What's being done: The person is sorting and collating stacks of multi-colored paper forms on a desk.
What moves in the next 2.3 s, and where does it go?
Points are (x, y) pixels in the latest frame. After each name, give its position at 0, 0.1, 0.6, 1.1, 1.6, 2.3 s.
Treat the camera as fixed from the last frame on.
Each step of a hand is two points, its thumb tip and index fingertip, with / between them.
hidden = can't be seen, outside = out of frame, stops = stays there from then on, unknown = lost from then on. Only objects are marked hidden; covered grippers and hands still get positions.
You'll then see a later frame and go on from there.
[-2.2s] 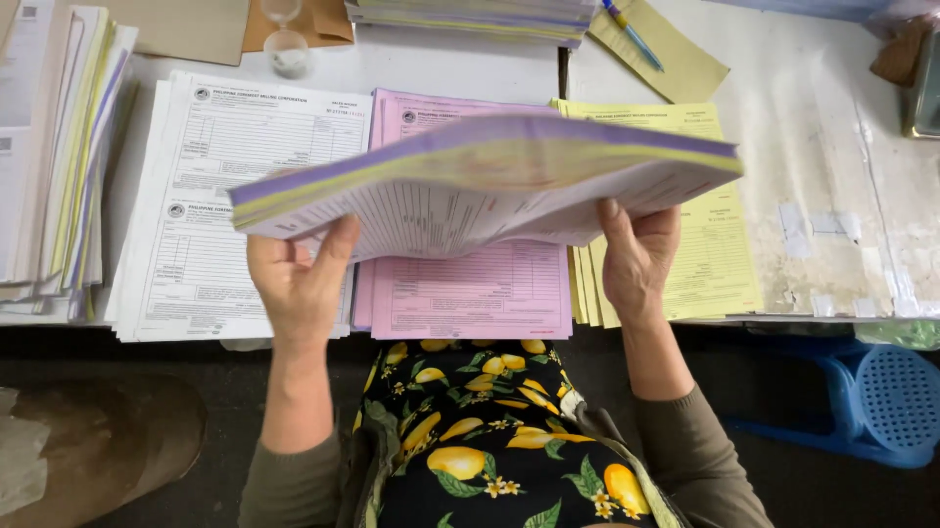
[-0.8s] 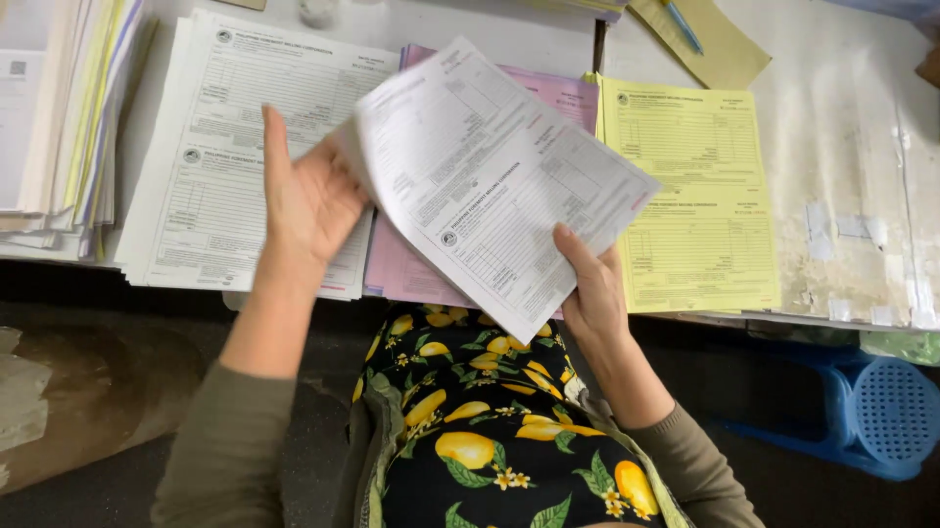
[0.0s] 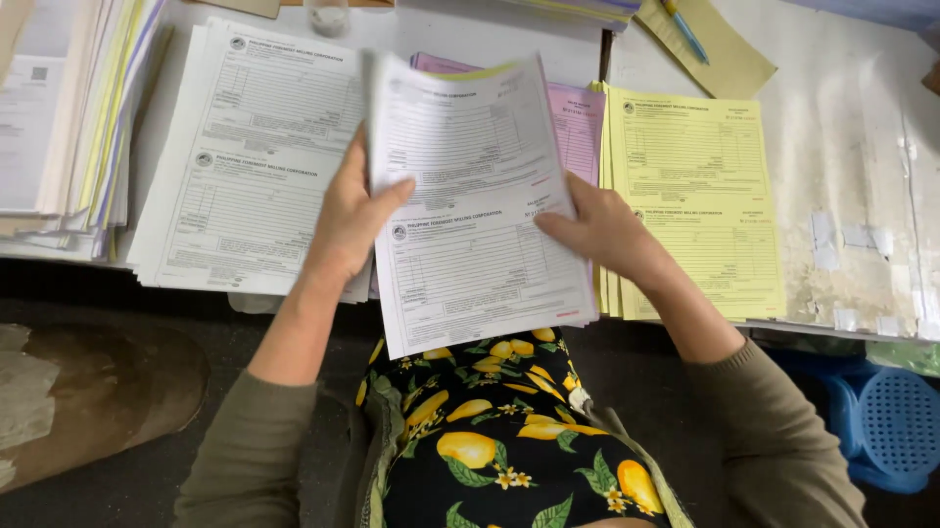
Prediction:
collated stack of white, yellow and purple forms: (477, 205) (462, 230) (494, 228) (574, 129) (539, 136) (452, 182)
left hand: (405, 183)/(388, 120) (394, 162)/(389, 134) (438, 183)/(380, 118) (414, 174)/(339, 86) (432, 202)/(418, 181) (416, 233)/(433, 221)
right hand: (536, 219)/(546, 183) (532, 236)/(546, 175) (532, 171)/(535, 148) (675, 181)/(716, 130) (591, 179)/(591, 155) (622, 152)/(590, 180)

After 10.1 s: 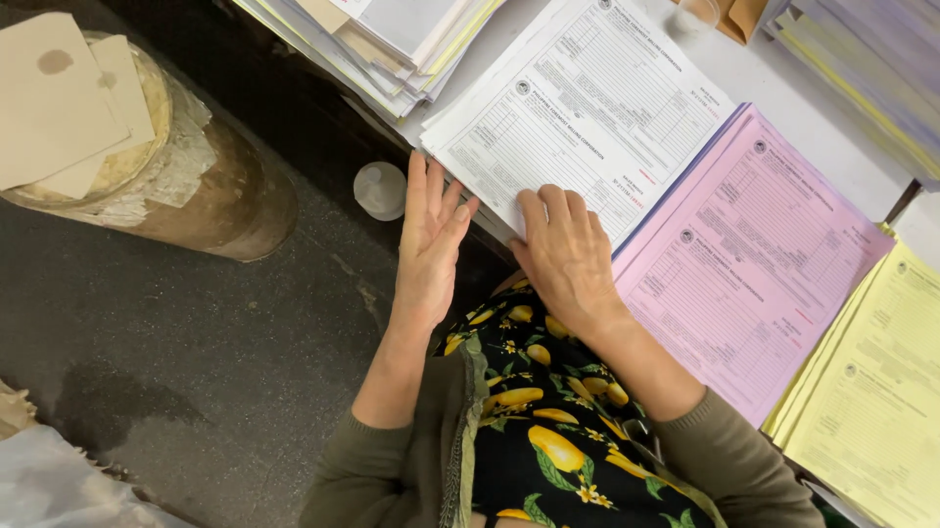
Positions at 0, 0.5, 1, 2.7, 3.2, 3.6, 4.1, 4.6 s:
stack of white invoice forms: (580, 117) (592, 103) (584, 106) hidden (721, 291) (694, 283) (698, 293) (716, 274)
left hand: (465, 207)/(420, 148) (460, 212)/(423, 157) (453, 209)/(415, 161) (528, 183)/(519, 124) (722, 220)/(713, 177) (720, 174)/(687, 145) (718, 245)/(739, 196) (727, 215)/(723, 220)
right hand: (515, 247)/(525, 202) (546, 186)/(556, 174) (529, 204)/(534, 188) unknown

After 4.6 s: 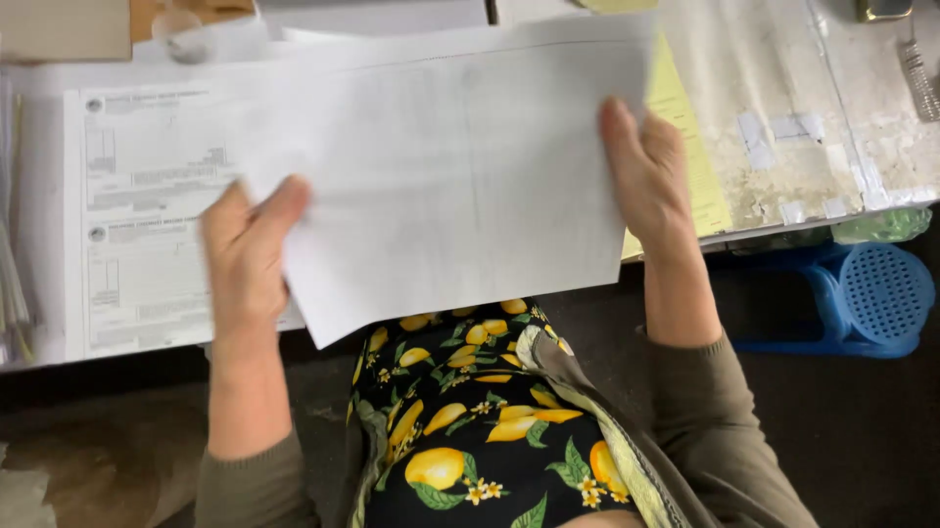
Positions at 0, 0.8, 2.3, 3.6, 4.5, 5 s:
stack of white invoice forms: (448, 176) (412, 167) (431, 200) (446, 146) (432, 196) (420, 206)
left hand: (307, 184)/(318, 185) (283, 206)/(276, 176) (303, 164)/(315, 178) (319, 151)/(321, 127) (367, 177)/(348, 95) (398, 130)/(350, 79)
right hand: (606, 110)/(589, 129) (559, 129)/(574, 91) (536, 96)/(533, 110) (561, 141)/(575, 120) (530, 170)/(518, 121) (524, 183)/(512, 131)

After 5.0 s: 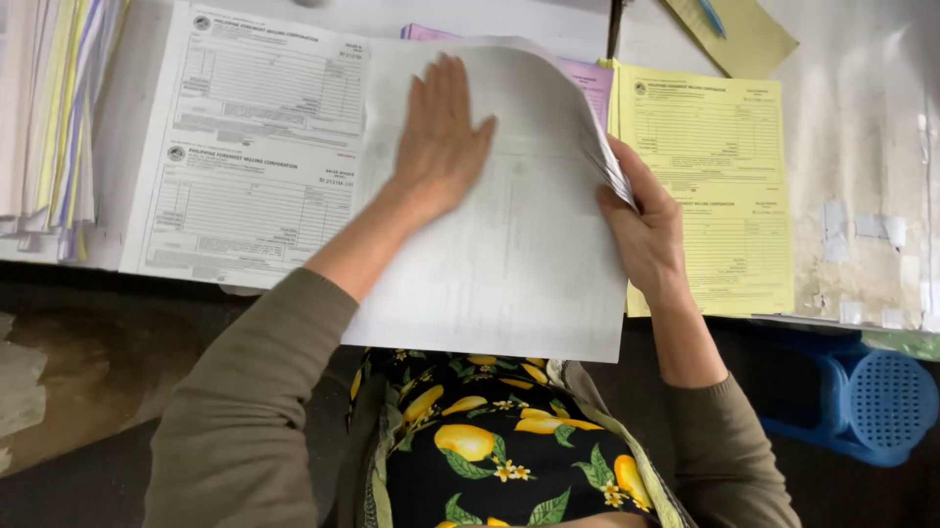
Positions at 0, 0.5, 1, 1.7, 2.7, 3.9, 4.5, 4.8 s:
stack of white invoice forms: (492, 198) (512, 165) (503, 188) (552, 194) (506, 120) (500, 187) (498, 201) (492, 179)
left hand: (489, 119)/(454, 59) (403, 97)/(369, 50) (424, 119)/(420, 103) (374, 193)/(328, 147) (384, 111)/(378, 83) (407, 181)/(393, 136) (393, 197)/(383, 158) (392, 184)/(375, 141)
right hand: (600, 198)/(603, 144) (631, 175)/(649, 136) (605, 151)/(614, 117) (764, 251)/(810, 191) (641, 136)/(650, 110) (584, 180)/(585, 113) (550, 62)/(587, 0) (609, 43)/(643, 2)

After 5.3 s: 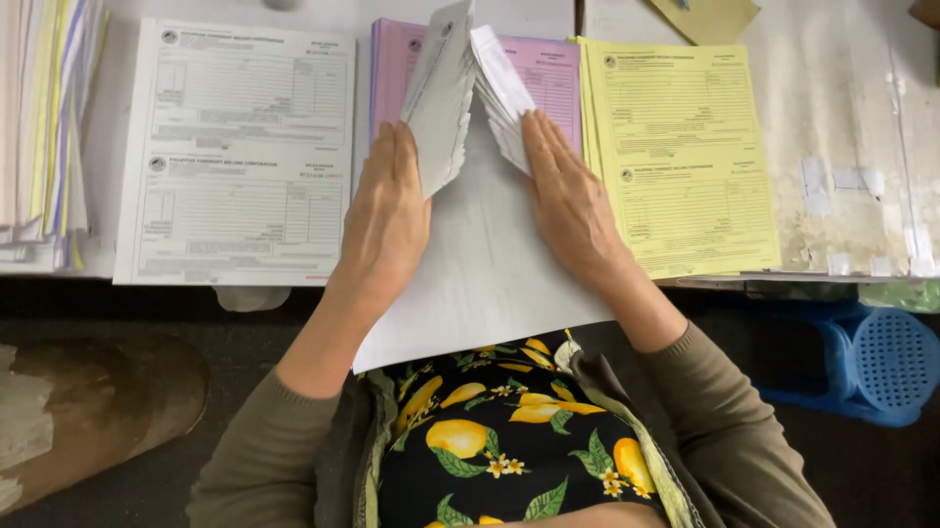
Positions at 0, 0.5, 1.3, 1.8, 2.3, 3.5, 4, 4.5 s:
stack of white invoice forms: (477, 205) (540, 126) (495, 150) (450, 135) (467, 131) (495, 205) (547, 87) (562, 96)
left hand: (419, 170)/(397, 122) (308, 192)/(304, 170) (363, 149)/(314, 97) (349, 65)/(347, 52) (381, 62)/(364, 28) (425, 117)/(381, 45) (391, 41)/outside (417, 70)/outside
right hand: (541, 165)/(550, 104) (766, 173)/(762, 161) (626, 170)/(700, 114) (470, 242)/(455, 220) (519, 100)/(532, 56) (527, 140)/(524, 74) (725, 35)/(716, 35) (637, 103)/(657, 57)

